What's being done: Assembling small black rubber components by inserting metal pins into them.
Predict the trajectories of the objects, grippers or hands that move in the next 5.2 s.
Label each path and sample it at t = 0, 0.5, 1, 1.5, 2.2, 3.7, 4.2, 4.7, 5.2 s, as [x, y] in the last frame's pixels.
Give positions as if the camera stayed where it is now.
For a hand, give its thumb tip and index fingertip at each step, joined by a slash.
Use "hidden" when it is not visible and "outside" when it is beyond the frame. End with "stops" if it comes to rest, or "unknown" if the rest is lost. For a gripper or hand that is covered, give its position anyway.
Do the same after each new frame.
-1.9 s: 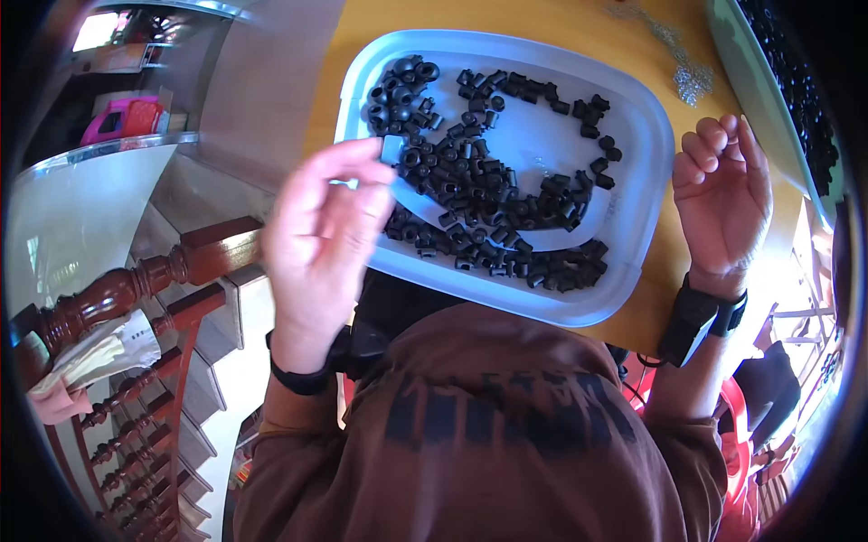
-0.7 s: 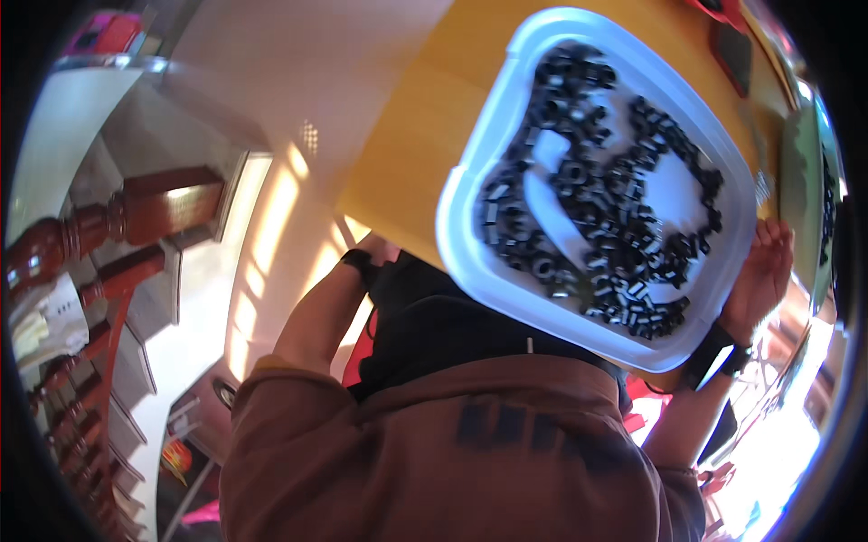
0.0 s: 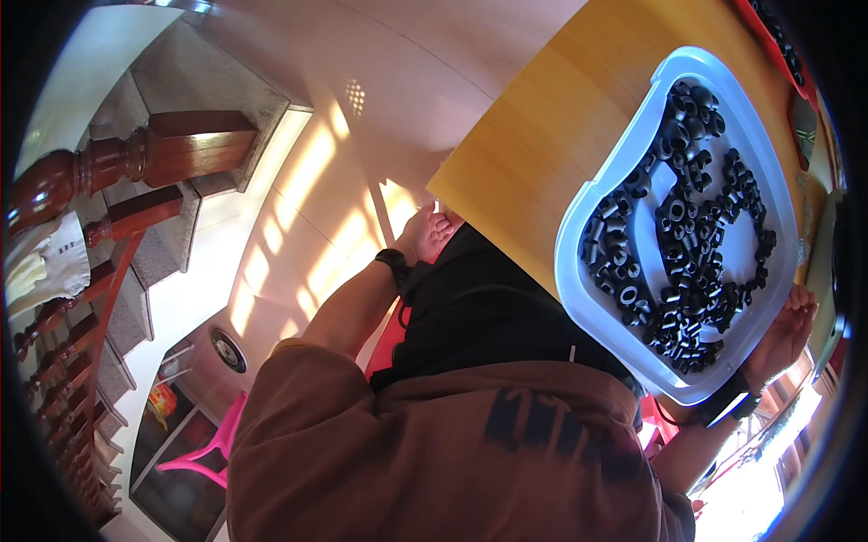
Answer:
small metal spring: hidden hidden hidden hidden hidden hidden [726, 273] [668, 276] [671, 156]
left hand: [432, 194]/[449, 208] [436, 198]/[452, 215] [442, 189]/[443, 207] [435, 203]/[448, 208] [434, 187]/[447, 191] [699, 247]/[717, 243] [715, 271]/[732, 273] [667, 279]/[669, 253] [671, 171]/[668, 131]
right hand: [809, 308]/[806, 310] [808, 306]/[805, 304] [810, 307]/[806, 302] [810, 310]/[807, 305] [809, 312]/[808, 299] [807, 293]/[795, 266] [806, 297]/[793, 274] [805, 298]/[795, 273] unknown

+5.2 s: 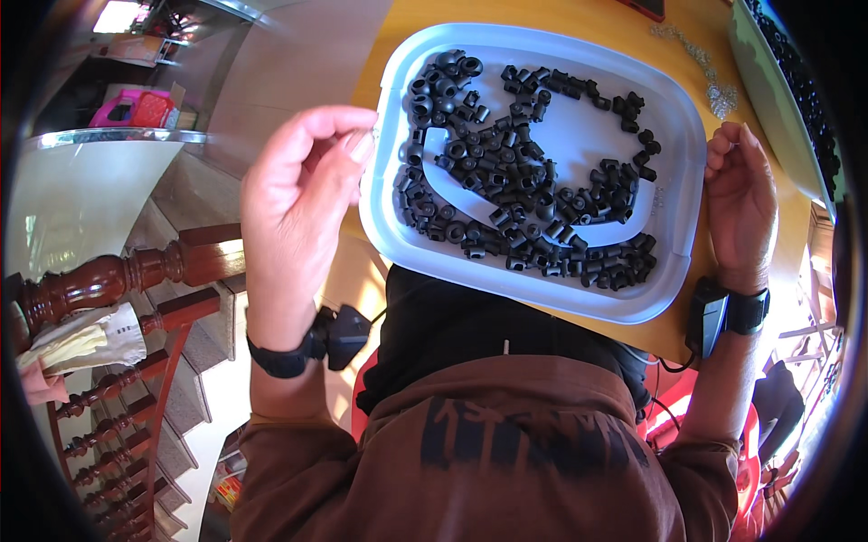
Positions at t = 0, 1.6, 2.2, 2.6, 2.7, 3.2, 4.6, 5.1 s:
small metal spring: [373, 131] hidden hidden hidden hidden hidden hidden [617, 386]
round black cap: hidden hidden [507, 148] [634, 222] [647, 233] [662, 239] hidden [623, 382]
left hand: [365, 141]/[369, 120] [424, 106]/[420, 88] [488, 126]/[498, 122] [630, 195]/[620, 209] [644, 202]/[631, 210] [659, 204]/[642, 212] [621, 383]/[677, 368] [580, 203]/[595, 184]

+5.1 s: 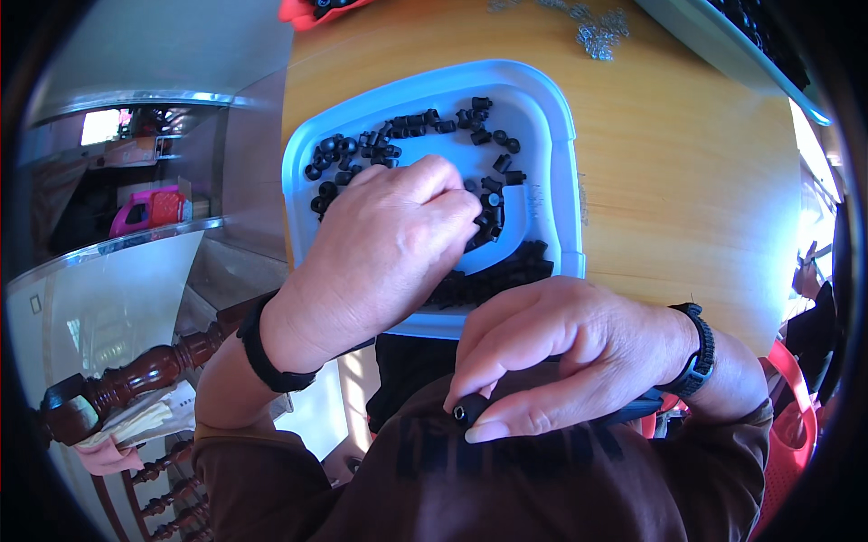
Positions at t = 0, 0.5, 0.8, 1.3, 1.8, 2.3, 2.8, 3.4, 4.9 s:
small metal spring: [460, 413] [469, 380] [480, 360] [497, 315] [507, 279] [501, 273] hidden hidden hidden
round black cap: [469, 409] [479, 378] [488, 360] [504, 318] [513, 285] [510, 275] [506, 275] [506, 271] [499, 289]
left hand: [459, 233]/[465, 212] [473, 205]/[490, 186] [472, 204]/[500, 180] [473, 195]/[495, 166] [463, 290]/[480, 239] [454, 281]/[459, 238] [454, 274]/[461, 238] [447, 282]/[463, 239] [486, 300]/[489, 245]
right hand: [487, 429]/[465, 406] [493, 405]/[474, 379] [506, 400]/[481, 370] [523, 361]/[491, 328] [524, 314]/[502, 284] [521, 320]/[506, 285] [510, 321]/[499, 286] [507, 311]/[506, 267] [503, 338]/[503, 288]

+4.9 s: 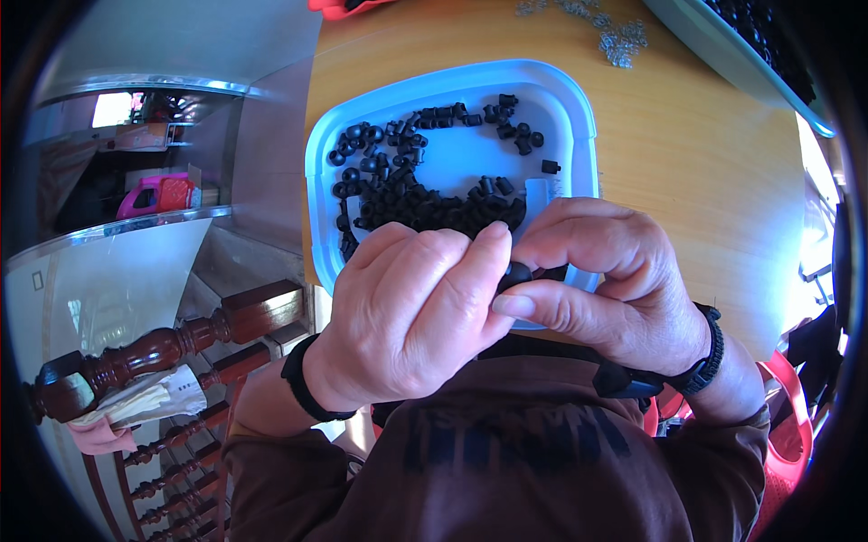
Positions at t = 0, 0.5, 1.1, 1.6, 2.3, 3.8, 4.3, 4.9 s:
round black cap: [517, 275] [521, 273] [525, 266] hidden hidden [515, 307] [433, 228] hidden
black cylindrical plug: hidden [510, 265] [512, 257] hidden hidden hidden [412, 232] hidden
left hand: [502, 288]/[511, 229] [494, 277]/[502, 221] [512, 279]/[489, 216] [519, 286]/[478, 279] [528, 319]/[477, 309] [509, 322]/[474, 268] [452, 262]/[404, 222] outside
right hand: [520, 322]/[521, 273] [516, 328]/[507, 267] [522, 317]/[520, 263] [526, 315]/[525, 300] [524, 337]/[535, 327] [509, 362]/[501, 311] [512, 320]/[506, 295] [498, 375]/[526, 367]

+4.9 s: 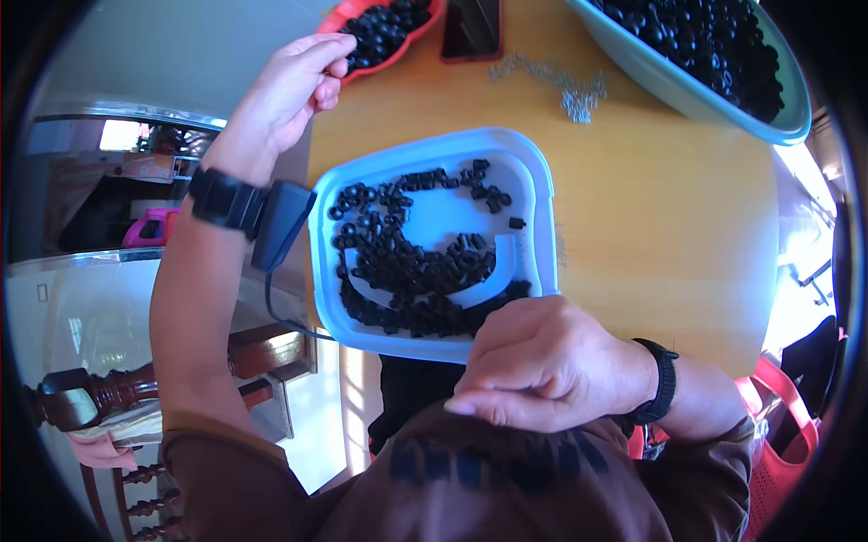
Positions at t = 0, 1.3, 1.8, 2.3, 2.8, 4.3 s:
left hand: [353, 40]/[361, 48] [510, 255]/[509, 233] [503, 230]/[501, 222] [399, 224]/[404, 207] [361, 226]/[361, 215] [445, 315]/[460, 327]
right hand: [471, 394]/[497, 389] [474, 429]/[501, 411] [476, 426]/[503, 410] [475, 426]/[513, 407] [479, 422]/[502, 405] [484, 352]/[463, 308]

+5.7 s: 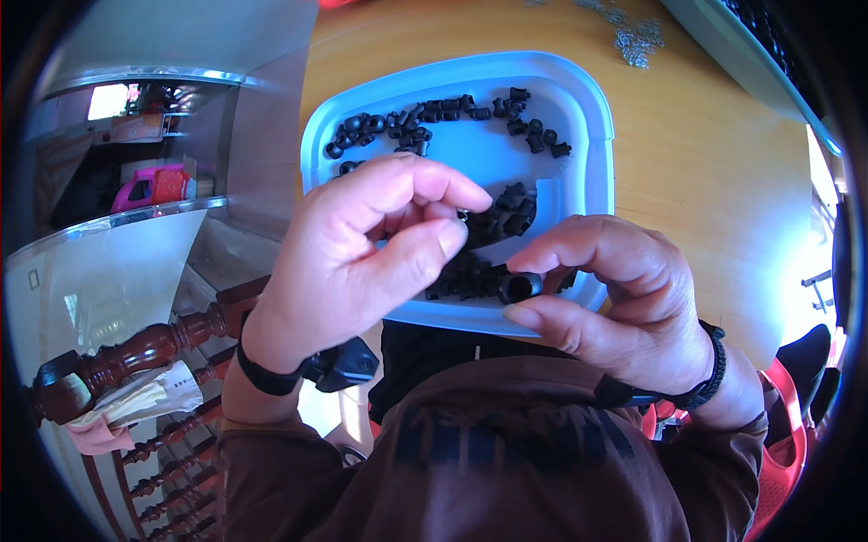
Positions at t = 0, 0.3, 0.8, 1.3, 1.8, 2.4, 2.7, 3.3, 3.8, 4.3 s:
small metal spring: [462, 215] [514, 292] [514, 308] [513, 322] [512, 336] [527, 307] [524, 302] hidden hidden hidden
round black cap: [521, 287] [529, 292] [525, 308] [521, 324] [516, 340] [533, 311] [529, 308] [526, 296] stops
black cylindrical plug: hidden hidden hidden hidden hidden [469, 229] [504, 289] stops
left hand: [447, 231]/[471, 207] [490, 298]/[508, 264] [503, 364]/[529, 351] [483, 376]/[504, 375] [439, 191]/[450, 176] [443, 237]/[450, 208] [478, 295]/[503, 269] [485, 303]/[511, 262] [475, 304]/[496, 258] [480, 302]/[499, 256]
right hand: [525, 334]/[521, 277] [530, 340]/[527, 283] [527, 404]/[512, 356] [514, 415]/[486, 364] [528, 378]/[503, 341] [543, 349]/[527, 317] [537, 342]/[529, 307] [523, 325]/[526, 298] [516, 333]/[520, 287] [515, 332]/[524, 285]

